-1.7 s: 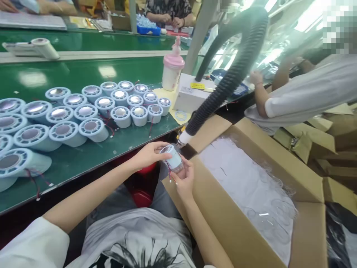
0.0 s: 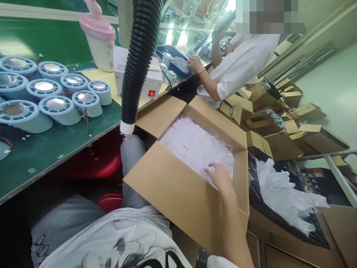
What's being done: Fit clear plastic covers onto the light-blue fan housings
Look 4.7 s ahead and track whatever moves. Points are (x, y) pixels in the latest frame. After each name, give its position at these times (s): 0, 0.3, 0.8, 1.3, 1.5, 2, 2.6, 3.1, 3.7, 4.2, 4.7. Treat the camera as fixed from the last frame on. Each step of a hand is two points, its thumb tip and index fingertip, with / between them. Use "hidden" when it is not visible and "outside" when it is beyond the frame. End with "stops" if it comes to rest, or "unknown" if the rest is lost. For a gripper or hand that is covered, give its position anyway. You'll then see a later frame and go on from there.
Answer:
light-blue fan housing: outside outside outside (7, 218) (64, 214) (74, 224) (85, 206) (79, 207) (123, 152) (106, 182) (90, 207)
clear plastic cover: hidden hidden hidden (163, 165) (90, 214) (98, 197) (78, 211) (71, 212) (123, 155) (107, 183) (94, 207)

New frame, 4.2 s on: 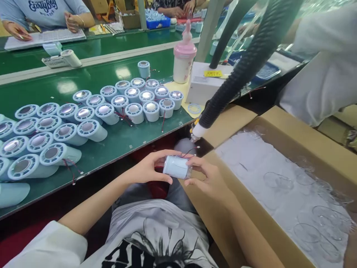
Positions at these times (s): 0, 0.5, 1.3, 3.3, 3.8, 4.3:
light-blue fan housing: (176, 167) (170, 181) (167, 184) hidden (106, 75) (106, 75)
clear plastic cover: (181, 168) (175, 182) (173, 185) hidden (107, 79) (107, 79)
light-blue fan housing: (92, 130) (92, 130) (92, 130) (92, 130) (90, 135) (111, 150)
left hand: (173, 184)/(181, 155) (166, 201)/(178, 164) (161, 204)/(174, 167) unknown
right hand: (183, 181)/(185, 165) (183, 190)/(182, 170) (184, 167)/(181, 178) unknown

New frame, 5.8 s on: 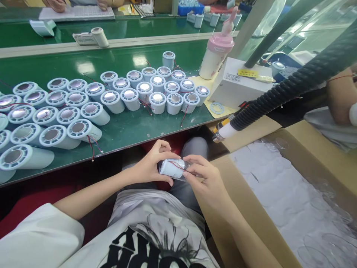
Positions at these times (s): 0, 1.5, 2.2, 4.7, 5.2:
light-blue fan housing: (172, 168) (178, 174) (178, 176) (166, 49) (166, 49)
clear plastic cover: (178, 170) (179, 175) (181, 176) (167, 52) (167, 52)
light-blue fan housing: (158, 103) (158, 103) (158, 103) (158, 107) (158, 152)
clear plastic cover: hidden hidden hidden (270, 172) (189, 164)
left hand: (174, 187)/(181, 159) (169, 192)/(186, 159) (169, 194)/(186, 161) (164, 114)/(154, 105) (160, 137)/(165, 148)
right hand: (185, 172)/(183, 179) (190, 174)/(189, 166) (192, 159)/(185, 173) (291, 165)/(257, 164) (189, 172)/(181, 155)

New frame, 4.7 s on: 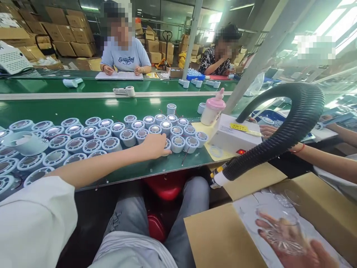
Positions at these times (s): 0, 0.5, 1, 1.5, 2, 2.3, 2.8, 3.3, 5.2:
light-blue fan housing: (166, 145) (160, 188) (166, 212) (174, 208) (176, 209) (177, 213) (179, 215) (179, 217) hidden
clear plastic cover: (282, 237) (186, 206) (184, 200) (177, 209) (179, 210) (180, 214) (182, 216) (184, 218) hidden
left hand: (171, 152)/(163, 143) (164, 175)/(167, 186) (178, 208)/(177, 209) (174, 232)/(184, 199) (175, 229)/(185, 195) (172, 237)/(189, 197) (169, 239)/(189, 201) (168, 239)/(189, 203) unknown
right hand: (302, 230)/(266, 222) (188, 219)/(182, 197) (188, 209)/(179, 201) (188, 205)/(188, 219) (185, 229)/(186, 208) (187, 233)/(189, 208) (191, 224)/(192, 208) (195, 211)/(191, 212) (235, 221)/(230, 206)

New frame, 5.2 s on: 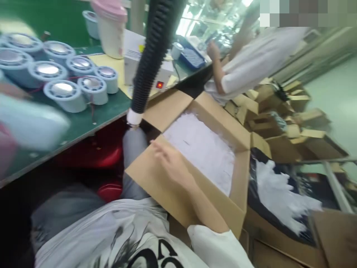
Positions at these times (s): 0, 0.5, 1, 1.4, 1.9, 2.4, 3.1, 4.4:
light-blue fan housing: (66, 95) (66, 95) (60, 101) (69, 194) (85, 207) (99, 191) (96, 193) (113, 182)
clear plastic cover: hidden hidden (192, 146) (112, 176) (117, 178) (108, 187) (105, 189) (122, 179)

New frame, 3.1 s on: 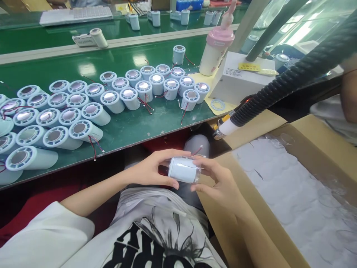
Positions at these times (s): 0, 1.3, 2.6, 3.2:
light-blue fan housing: (182, 170) (200, 168) (194, 173) (198, 170)
clear plastic cover: (187, 170) (206, 170) (201, 176) (201, 171)
left hand: (179, 190)/(191, 154) (187, 185)/(204, 153) (181, 189)/(202, 163) (186, 186)/(200, 153)
right hand: (190, 186)/(193, 164) (202, 186)/(207, 162) (205, 157)/(196, 186) (199, 186)/(202, 160)

